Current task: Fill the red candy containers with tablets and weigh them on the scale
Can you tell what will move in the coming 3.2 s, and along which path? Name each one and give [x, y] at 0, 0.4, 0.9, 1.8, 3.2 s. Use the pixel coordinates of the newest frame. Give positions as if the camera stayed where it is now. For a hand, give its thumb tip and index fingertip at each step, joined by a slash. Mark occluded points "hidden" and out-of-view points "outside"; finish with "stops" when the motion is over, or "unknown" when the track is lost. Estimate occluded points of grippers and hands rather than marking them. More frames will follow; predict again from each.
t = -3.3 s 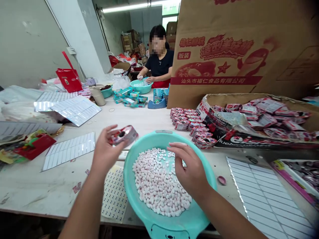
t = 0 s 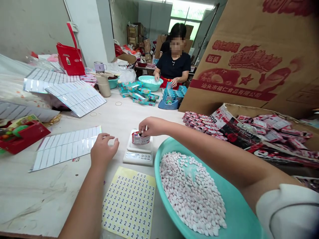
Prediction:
right hand: [145, 135]/[141, 134] [146, 135]/[140, 134] [181, 165]/[174, 165] [172, 155]/[171, 157] [186, 165]/[180, 166]

